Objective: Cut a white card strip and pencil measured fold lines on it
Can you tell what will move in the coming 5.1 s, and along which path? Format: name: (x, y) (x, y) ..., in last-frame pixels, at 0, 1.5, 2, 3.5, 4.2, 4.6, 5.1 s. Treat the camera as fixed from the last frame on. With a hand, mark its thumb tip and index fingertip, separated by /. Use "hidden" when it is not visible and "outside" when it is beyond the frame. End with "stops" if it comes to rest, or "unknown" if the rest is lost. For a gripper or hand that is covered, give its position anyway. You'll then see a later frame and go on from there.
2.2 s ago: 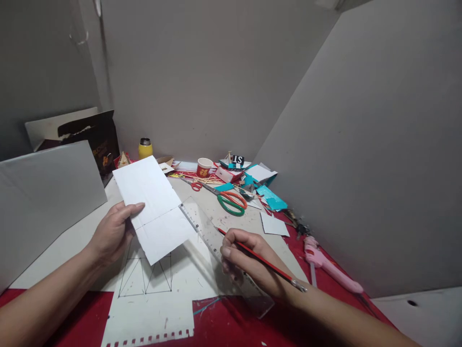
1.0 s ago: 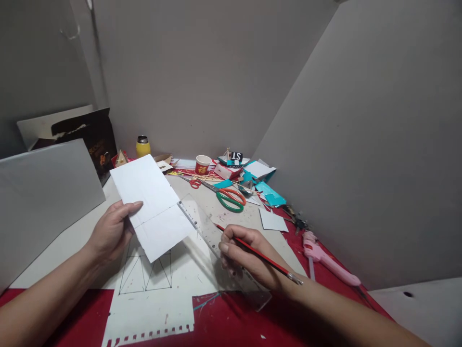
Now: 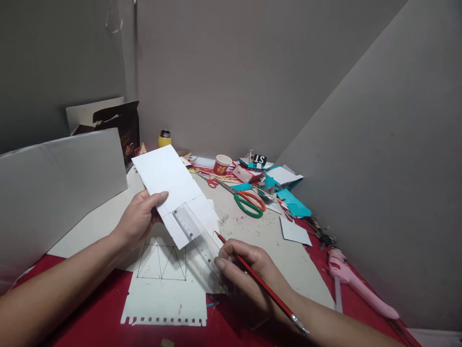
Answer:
white card strip: (172, 196) (174, 197) (187, 218) (195, 252) (193, 250) stops
clear plastic ruler: (207, 251) (235, 248) (239, 214) (217, 234) (210, 238) stops
red and black pencil: (262, 283) (293, 273) (268, 218) (248, 233) (240, 238) (240, 239) (239, 242)
left hand: (170, 194)/(173, 194) (170, 194)/(173, 195) (183, 212)/(189, 210) (183, 212)/(185, 205) (183, 212)/(182, 208) (182, 210)/(178, 207) (183, 207)/(178, 213)
right hand: (215, 259)/(223, 273) (244, 245)/(248, 261) (236, 197)/(237, 209) (215, 223)/(212, 224) (209, 230)/(205, 229) (209, 233)/(205, 231) (209, 234)/(205, 233)

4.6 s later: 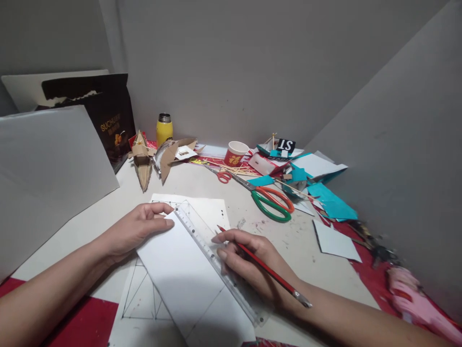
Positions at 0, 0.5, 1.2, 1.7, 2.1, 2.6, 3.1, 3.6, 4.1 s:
white card strip: (192, 280) (191, 283) (192, 284) (195, 286) (195, 285) (197, 288) (197, 284) (201, 243) (208, 245)
clear plastic ruler: (218, 258) (218, 259) (217, 259) (217, 258) (220, 257) (221, 258) (221, 255) (210, 205) (215, 206)
red and black pencil: (264, 266) (262, 270) (261, 268) (262, 271) (262, 271) (261, 271) (262, 271) (362, 251) (298, 291)
left hand: (179, 222)/(175, 215) (181, 216)/(175, 224) (179, 223)/(174, 221) (181, 225)/(174, 219) (180, 220)/(173, 222) (182, 219)/(175, 221) (182, 217)/(176, 220) (161, 192)/(153, 195) (163, 204)/(154, 206)
right hand: (218, 253)/(212, 247) (217, 254)/(213, 250) (218, 256)/(213, 253) (219, 255)/(215, 253) (218, 255)/(214, 255) (219, 258)/(215, 257) (221, 255)/(215, 250) (298, 205)/(287, 189) (297, 325)/(258, 256)

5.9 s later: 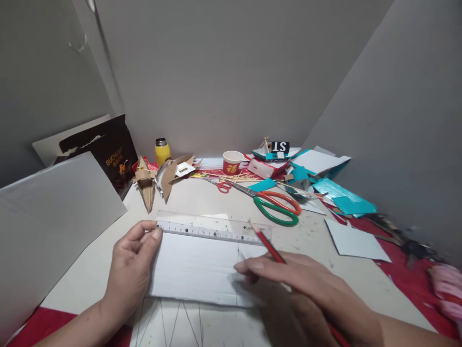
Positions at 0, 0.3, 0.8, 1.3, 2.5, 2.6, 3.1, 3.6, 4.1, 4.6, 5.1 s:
white card strip: (209, 267) (210, 266) (213, 269) (213, 268) (216, 275) (215, 272) (215, 268) (205, 271) stops
clear plastic ruler: (214, 227) (213, 228) (215, 229) (215, 228) (220, 238) (219, 235) (218, 233) (214, 235) stops
red and black pencil: (295, 281) (345, 288) (314, 237) (317, 236) (339, 245) (344, 251) (264, 217) (247, 243) (250, 245) (252, 247) (254, 250)
left hand: (163, 228)/(161, 232) (163, 230)/(160, 233) (165, 229)/(161, 230) (167, 229)/(162, 230) (176, 231)/(173, 234) (176, 230)/(173, 234) (178, 233)/(175, 237) (183, 243)/(178, 242) (186, 244)/(179, 242) (186, 242)/(179, 239) (184, 243)/(178, 238)
right hand: (277, 288)/(251, 265) (274, 236)/(265, 222) (267, 213)/(260, 199) (270, 211)/(263, 195) (290, 210)/(265, 192) (289, 216)/(257, 202) (229, 221)/(227, 223) (211, 242)/(215, 247) (214, 243)/(217, 249) stops

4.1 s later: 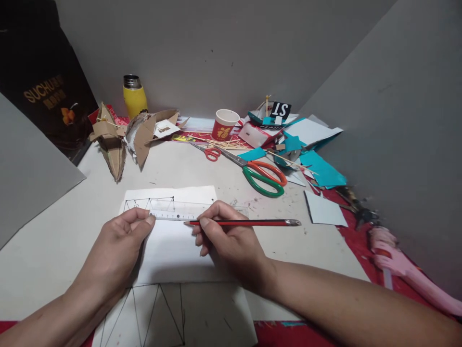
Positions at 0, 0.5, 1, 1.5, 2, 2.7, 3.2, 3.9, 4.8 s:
white card strip: (188, 254) (189, 253) (189, 252) (189, 252) (189, 252) (189, 252) (189, 252) (201, 258) (191, 251)
clear plastic ruler: (199, 211) (199, 211) (200, 209) (200, 209) (199, 209) (200, 209) (200, 210) (205, 214) (231, 227)
red and black pencil: (243, 223) (245, 225) (249, 229) (249, 230) (247, 230) (247, 233) (247, 231) (338, 254) (269, 193)
left hand: (164, 225)/(154, 221) (164, 224)/(154, 218) (160, 225)/(152, 218) (160, 225)/(152, 219) (161, 225)/(153, 218) (162, 221)/(153, 218) (162, 220)/(153, 218) (161, 218)/(154, 217) (149, 209)/(164, 201)
right hand: (198, 221)/(202, 228) (200, 221)/(203, 227) (201, 222)/(203, 227) (201, 222)/(203, 229) (200, 224)/(201, 228) (199, 224)/(201, 230) (198, 224)/(201, 231) (240, 190)/(224, 186) (208, 197)/(213, 203)

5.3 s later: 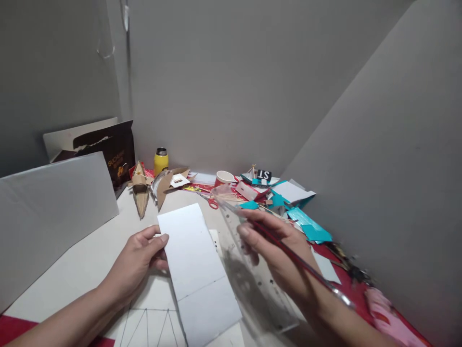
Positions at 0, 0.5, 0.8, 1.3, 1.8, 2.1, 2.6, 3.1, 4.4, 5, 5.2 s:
white card strip: (196, 273) (204, 269) (204, 270) (202, 269) (201, 269) (201, 266) (201, 264) (201, 265) (199, 258) (197, 248) (194, 245)
clear plastic ruler: (251, 265) (202, 286) (199, 288) (197, 289) (196, 288) (197, 285) (198, 286) (197, 286) (196, 278) (196, 272) (190, 257)
red and black pencil: (296, 259) (228, 293) (222, 292) (217, 293) (215, 295) (216, 296) (217, 299) (216, 299) (211, 299) (212, 296) (222, 285)
left hand: (173, 232)/(181, 234) (185, 246)/(191, 238) (186, 250)/(192, 240) (186, 252)/(193, 242) (186, 252)/(187, 247) (186, 251)/(184, 240) (183, 249)/(187, 236) (184, 247)/(187, 237) (182, 243)/(188, 239) (182, 241)/(185, 236) (172, 232)/(175, 228)
right hand: (238, 226)/(235, 216) (204, 267)/(195, 240) (201, 268)/(192, 239) (198, 272)/(190, 241) (197, 275)/(190, 243) (198, 273)/(190, 243) (198, 274)/(189, 245) (198, 273)/(188, 245) (195, 275)/(186, 247) (195, 271)/(187, 244) (207, 265)/(198, 237)

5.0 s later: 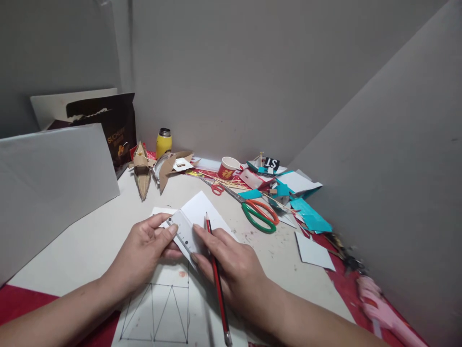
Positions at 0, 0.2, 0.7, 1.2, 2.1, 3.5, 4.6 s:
white card strip: (202, 231) (200, 228) (204, 215) (207, 217) (205, 218) (210, 217) (213, 219)
clear plastic ruler: (201, 254) (194, 240) (199, 231) (204, 233) (202, 234) (207, 234) (209, 237)
red and black pencil: (217, 279) (230, 269) (225, 299) (253, 296) (239, 290) (220, 298) (229, 296)
left hand: (187, 224)/(189, 219) (177, 214)/(179, 211) (167, 209)/(162, 208) (176, 220)/(174, 223) (179, 221)/(174, 223) stops
right hand: (199, 254)/(192, 227) (213, 248)/(206, 220) (210, 297)/(192, 263) (208, 261)/(201, 256) (205, 260)/(197, 255) (196, 276)/(190, 280) (204, 273)/(196, 273)

